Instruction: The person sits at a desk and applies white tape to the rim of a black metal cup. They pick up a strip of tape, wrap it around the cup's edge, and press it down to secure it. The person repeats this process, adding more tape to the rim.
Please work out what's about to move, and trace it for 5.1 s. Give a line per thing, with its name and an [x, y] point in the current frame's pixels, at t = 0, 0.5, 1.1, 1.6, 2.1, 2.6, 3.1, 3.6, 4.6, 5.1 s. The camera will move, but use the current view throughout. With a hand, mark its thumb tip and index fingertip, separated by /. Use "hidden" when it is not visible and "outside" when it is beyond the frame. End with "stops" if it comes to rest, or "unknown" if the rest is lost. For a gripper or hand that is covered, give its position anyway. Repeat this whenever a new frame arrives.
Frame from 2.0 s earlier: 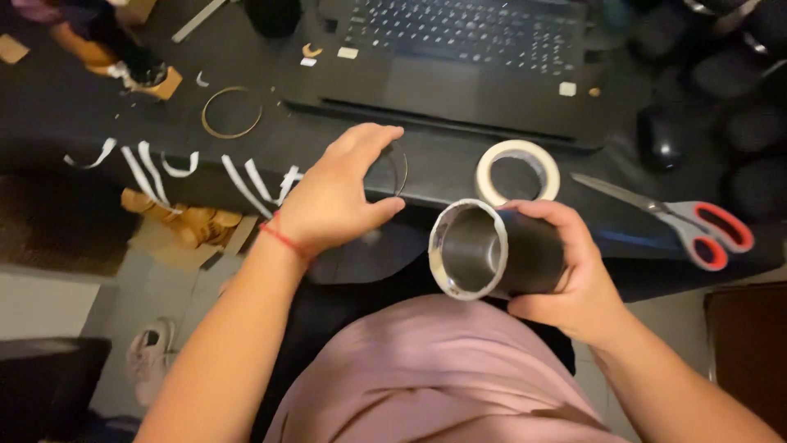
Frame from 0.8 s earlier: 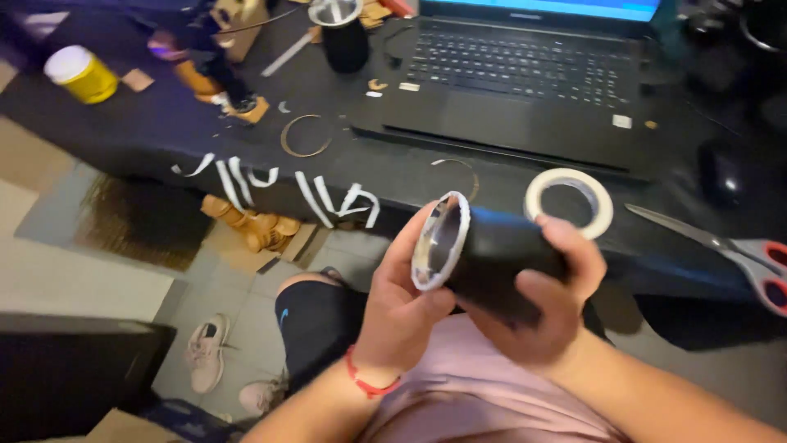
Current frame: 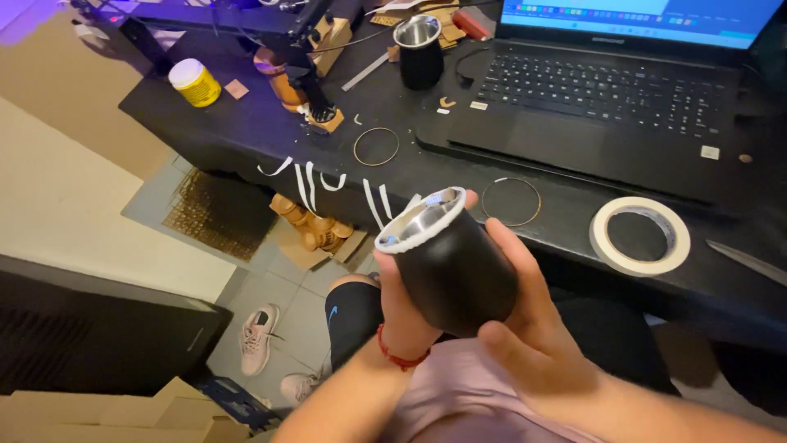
black metal cup: [450, 263] [468, 259] [391, 297] [364, 355] [349, 356] [341, 358] [336, 356] [338, 354] [441, 354] [457, 359]
white tape strip: [370, 201] [370, 201] [370, 201] [370, 201] [370, 201] [370, 201] [370, 207] [351, 246] [478, 352] [477, 349]
left hand: [376, 253]/[450, 201] [389, 246]/[424, 186] [347, 289]/[375, 244] [329, 339]/[362, 303] [317, 343]/[351, 307] [309, 347]/[344, 312] [305, 347]/[338, 312] [306, 345]/[337, 309] [425, 320]/[445, 291] [455, 337]/[465, 292]
right hand: [493, 330]/[490, 232] [472, 336]/[516, 248] [438, 356]/[425, 310] [454, 240]/[454, 221] [433, 226]/[437, 208] [376, 279]/[373, 251] [365, 243]/[370, 214] [369, 259]/[366, 244] [500, 358]/[517, 366] [503, 352]/[522, 367]

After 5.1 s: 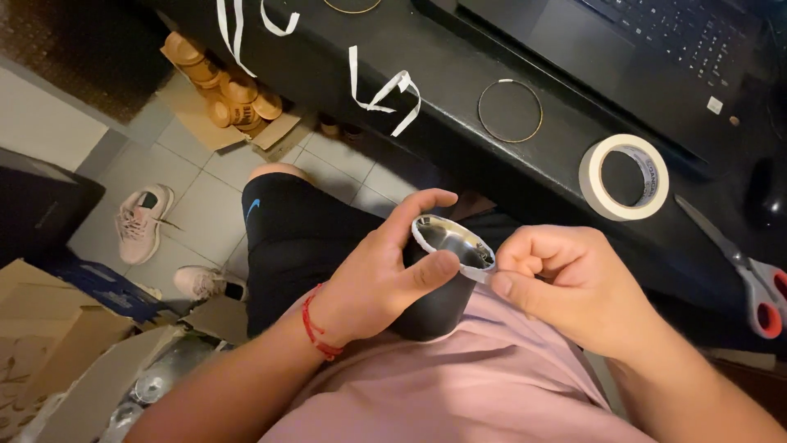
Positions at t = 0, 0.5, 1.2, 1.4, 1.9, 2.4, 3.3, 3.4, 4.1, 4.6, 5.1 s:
black metal cup: [440, 281] [437, 278] [438, 279] [436, 279] [439, 282] [436, 278] [447, 296] [446, 304] [480, 334] [449, 317] [422, 313]
white tape strip: [473, 273] [472, 270] [476, 272] [472, 271] [467, 277] [454, 276] [459, 294] [458, 307] [539, 360] [461, 334] [430, 290]
left hand: [454, 257]/[454, 203] [455, 259]/[453, 207] [465, 268]/[452, 219] [455, 263]/[449, 217] [452, 269]/[456, 217] [422, 262]/[470, 211] [418, 267]/[493, 232] [414, 275]/[498, 236] [440, 357]/[541, 276] [410, 294]/[506, 232] [378, 262]/[412, 204]
right hand: [491, 278]/[510, 295] [488, 276]/[503, 291] [483, 273]/[501, 292] [486, 271]/[499, 286] [484, 279]/[527, 296] [499, 277]/[522, 288] [495, 279]/[504, 230] [496, 289]/[498, 232] [507, 325]/[511, 254] [510, 265]/[518, 267] [472, 295]/[449, 284]

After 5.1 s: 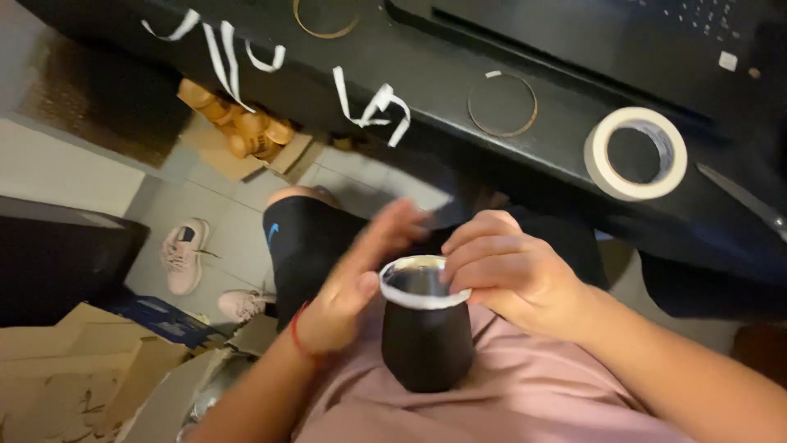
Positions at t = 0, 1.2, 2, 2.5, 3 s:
black metal cup: [425, 324] [499, 368] [559, 200] [586, 184] [542, 80]
white tape strip: [428, 302] [485, 323] [508, 163] [529, 168] [493, 91]
left hand: [373, 281]/[407, 217] [448, 344]/[447, 343] [492, 199]/[504, 210] [527, 198]/[525, 139] [413, 223]/[416, 210]
right hand: [470, 302]/[452, 291] [524, 323]/[508, 325] [535, 266]/[592, 175] [576, 250]/[622, 172] [555, 124]/[536, 36]

